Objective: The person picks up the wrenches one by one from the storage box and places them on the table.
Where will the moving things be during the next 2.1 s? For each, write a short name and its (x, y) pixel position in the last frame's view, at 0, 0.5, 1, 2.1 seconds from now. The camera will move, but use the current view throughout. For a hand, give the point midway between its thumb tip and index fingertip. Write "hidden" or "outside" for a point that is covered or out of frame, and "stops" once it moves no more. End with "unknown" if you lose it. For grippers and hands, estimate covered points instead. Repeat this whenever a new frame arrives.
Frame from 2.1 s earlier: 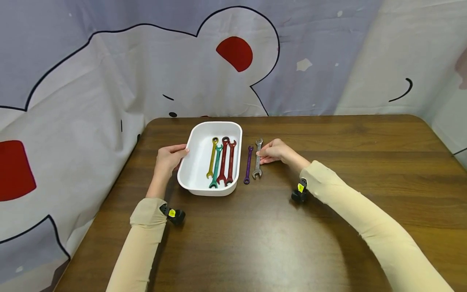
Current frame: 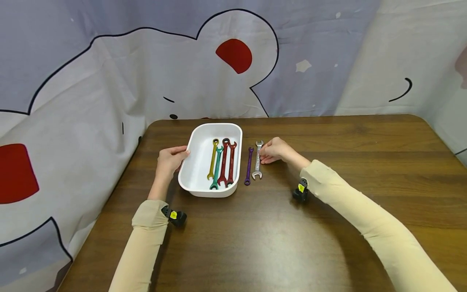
right hand: (256, 154) (256, 153) (255, 151) (247, 148)

